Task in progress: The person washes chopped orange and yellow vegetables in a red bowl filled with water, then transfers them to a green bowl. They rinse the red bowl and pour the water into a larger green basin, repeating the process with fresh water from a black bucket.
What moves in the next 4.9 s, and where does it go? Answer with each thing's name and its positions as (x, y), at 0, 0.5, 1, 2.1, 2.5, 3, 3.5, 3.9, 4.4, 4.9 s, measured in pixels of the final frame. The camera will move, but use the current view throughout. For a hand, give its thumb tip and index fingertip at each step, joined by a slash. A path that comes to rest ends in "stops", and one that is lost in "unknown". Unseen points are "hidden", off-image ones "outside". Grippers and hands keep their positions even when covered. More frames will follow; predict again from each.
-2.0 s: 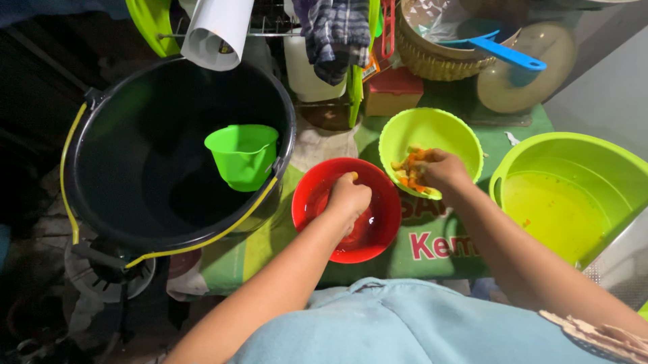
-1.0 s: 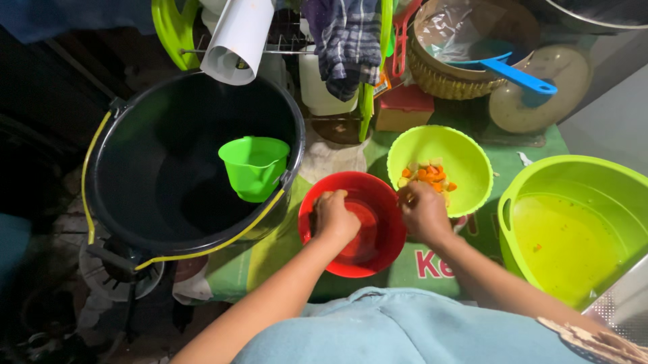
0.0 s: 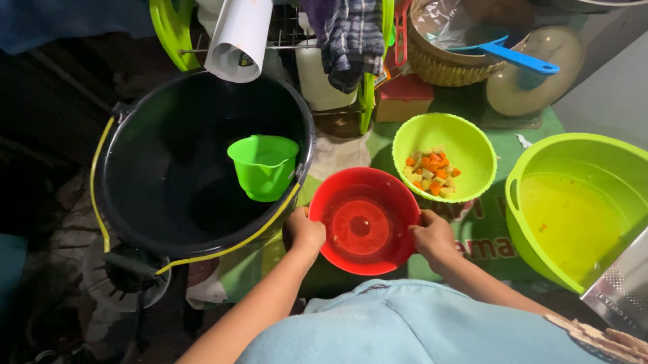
red plastic bowl: (364, 221) (394, 217) (486, 206) outside outside (626, 169) (607, 173) (604, 174) (605, 175) (610, 174)
left hand: (316, 226)/(315, 217) (339, 214)/(336, 203) (419, 194)/(416, 185) (578, 149)/(572, 145) (596, 140)/(592, 135) (582, 134)/(575, 125) (577, 135)/(570, 125) (576, 135)/(568, 125) (583, 134)/(578, 122) (597, 129)/(593, 120)
right hand: (411, 226)/(411, 215) (452, 227)/(451, 215) (554, 227)/(544, 215) outside outside outside (627, 218)/(614, 211) (623, 219)/(610, 212) (617, 221)/(603, 216) (609, 224)/(599, 218)

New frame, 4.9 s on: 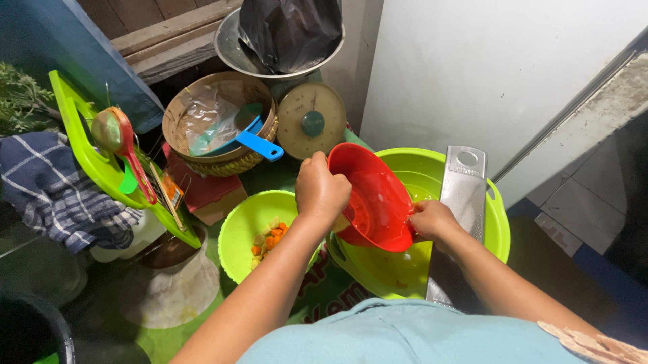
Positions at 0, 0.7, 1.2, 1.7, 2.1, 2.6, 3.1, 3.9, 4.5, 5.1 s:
red plastic bowl: (372, 198) (375, 199) (373, 199) (371, 212) (365, 207) (371, 196) (373, 198) (239, 272) (218, 326) (220, 324)
left hand: (333, 177)/(329, 169) (343, 167)/(338, 160) (354, 158)/(350, 151) (389, 157)/(386, 150) (415, 172)/(408, 166) (329, 178)/(324, 171) (317, 212)/(312, 210) (182, 303)/(174, 311) outside/(165, 363) outside/(176, 361)
right hand: (410, 222)/(405, 217) (402, 228)/(399, 223) (393, 232)/(390, 228) (384, 242)/(379, 240) (374, 237)/(366, 242) (414, 216)/(415, 210) (429, 188)/(429, 175) (293, 229)/(291, 218) (263, 288)/(260, 278) (265, 287)/(259, 281)

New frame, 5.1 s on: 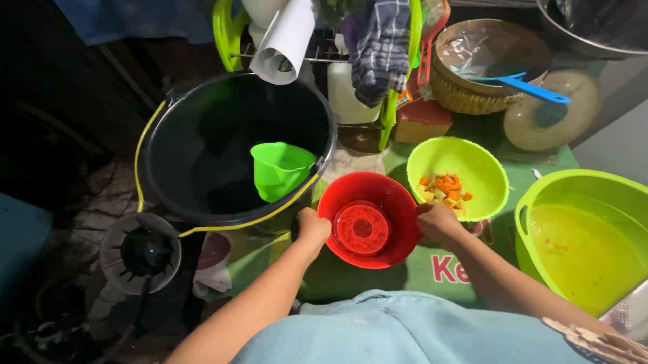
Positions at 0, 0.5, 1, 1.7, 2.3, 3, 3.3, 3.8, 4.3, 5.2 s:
green plastic measuring jug: (281, 170) (281, 170) (278, 173) (270, 174) (269, 176) (264, 170) (254, 155) (306, 107) (460, 123) (420, 192)
left hand: (321, 227)/(319, 223) (328, 165)/(324, 167) (265, 179)/(253, 164) (244, 177)/(237, 164) (248, 190)/(241, 179) (214, 151)/(212, 144) (188, 132)/(197, 136) (207, 135)/(215, 138) (297, 134)/(291, 129) (368, 189)/(378, 198)
right hand: (418, 221)/(411, 214) (366, 139)/(363, 131) (288, 161)/(284, 135) (293, 155)/(296, 147) (285, 172)/(290, 158) (286, 153)/(280, 140) (280, 139)/(275, 128) (345, 92)/(344, 78) (505, 114)/(496, 107) (452, 177)/(447, 157)

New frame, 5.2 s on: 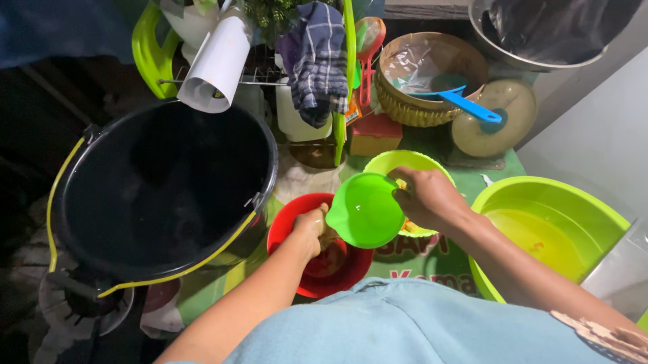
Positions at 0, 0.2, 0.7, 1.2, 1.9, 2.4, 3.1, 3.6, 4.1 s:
green plastic measuring jug: (368, 210) (371, 208) (370, 204) (395, 186) (391, 179) (388, 175) (389, 171) (391, 167) (423, 163)
left hand: (324, 205)/(333, 213) (317, 215)/(322, 219) (320, 207)/(331, 210) (368, 164)/(369, 177) (384, 180)/(364, 164) (388, 177)/(362, 154) (393, 176)/(365, 145) (401, 181)/(381, 137) (414, 199)/(432, 148)
right hand: (396, 194)/(392, 174) (402, 195)/(398, 175) (401, 190)/(397, 172) (423, 183)/(422, 174) (425, 181)/(415, 182) (414, 202)/(411, 195) (410, 202)/(402, 194) (405, 195)/(394, 190) (405, 176)/(389, 175)

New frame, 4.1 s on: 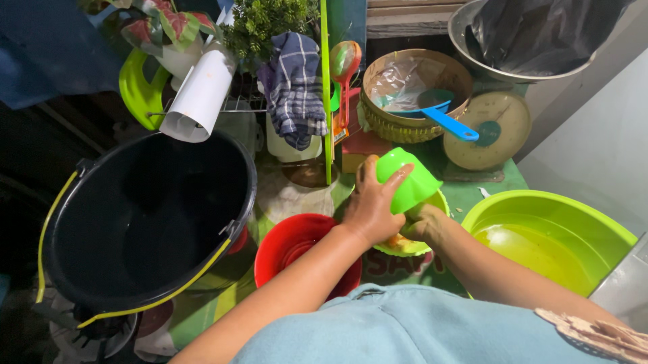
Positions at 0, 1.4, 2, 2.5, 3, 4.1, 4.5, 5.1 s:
red plastic bowl: (307, 259) (307, 259) (307, 259) (307, 259) (328, 256) (350, 246) (349, 246) (354, 251)
green plastic measuring jug: (405, 180) (198, 181) (224, 207) stops
chopped orange and yellow vegetables: (399, 241) (405, 208) stops
left hand: (399, 216)/(412, 165) (161, 177)/(185, 173) (202, 197)/(208, 205) (252, 204)/(252, 185) (299, 271)/(284, 257) (310, 269)/(312, 242) (308, 266)/(310, 244) (313, 260)/(315, 248)
right hand: (395, 189)/(379, 189) (257, 168)/(256, 166) (259, 194)/(266, 189) (329, 227)/(329, 224) (347, 282)/(348, 272) (317, 263)/(311, 252) (362, 258)/(353, 249) (349, 233)/(344, 229)

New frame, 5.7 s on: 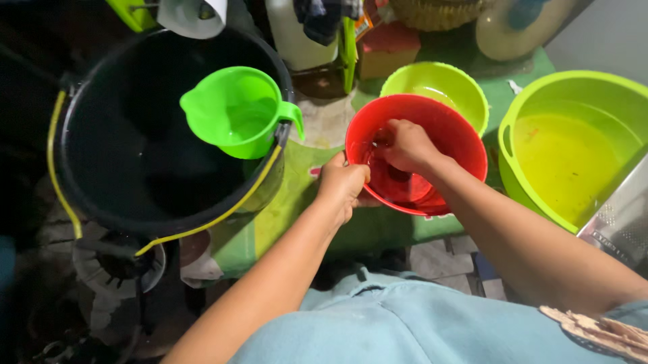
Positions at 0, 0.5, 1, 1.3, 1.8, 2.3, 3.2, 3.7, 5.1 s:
red plastic bowl: (416, 155) (429, 148) (443, 122) (444, 118) (481, 86) (453, 106) (354, 193) (360, 189) (333, 177)
small lime-green scalloped bowl: (436, 96) (436, 96) (436, 96) (436, 96) (436, 96) (436, 96) (436, 96) (436, 96) (472, 121)
chopped orange and yellow vegetables: (430, 121) (430, 121) (430, 121) (430, 121) (430, 121) (430, 121) (430, 121) (430, 121) (424, 155)
left hand: (368, 175)/(368, 152) (381, 169)/(381, 153) (387, 130)/(385, 128) (387, 76)/(377, 104) (404, 54)/(389, 73) (396, 53)/(385, 87) (306, 215)/(305, 204) (317, 208)/(301, 195) (368, 217)/(363, 172)
right hand: (377, 152)/(378, 138) (420, 187)/(412, 185) (463, 167)/(456, 159) (469, 143)/(462, 136) (505, 99)/(491, 93) (478, 131)/(467, 124) (403, 230)/(379, 230) (414, 228)/(385, 222) (422, 189)/(415, 178)

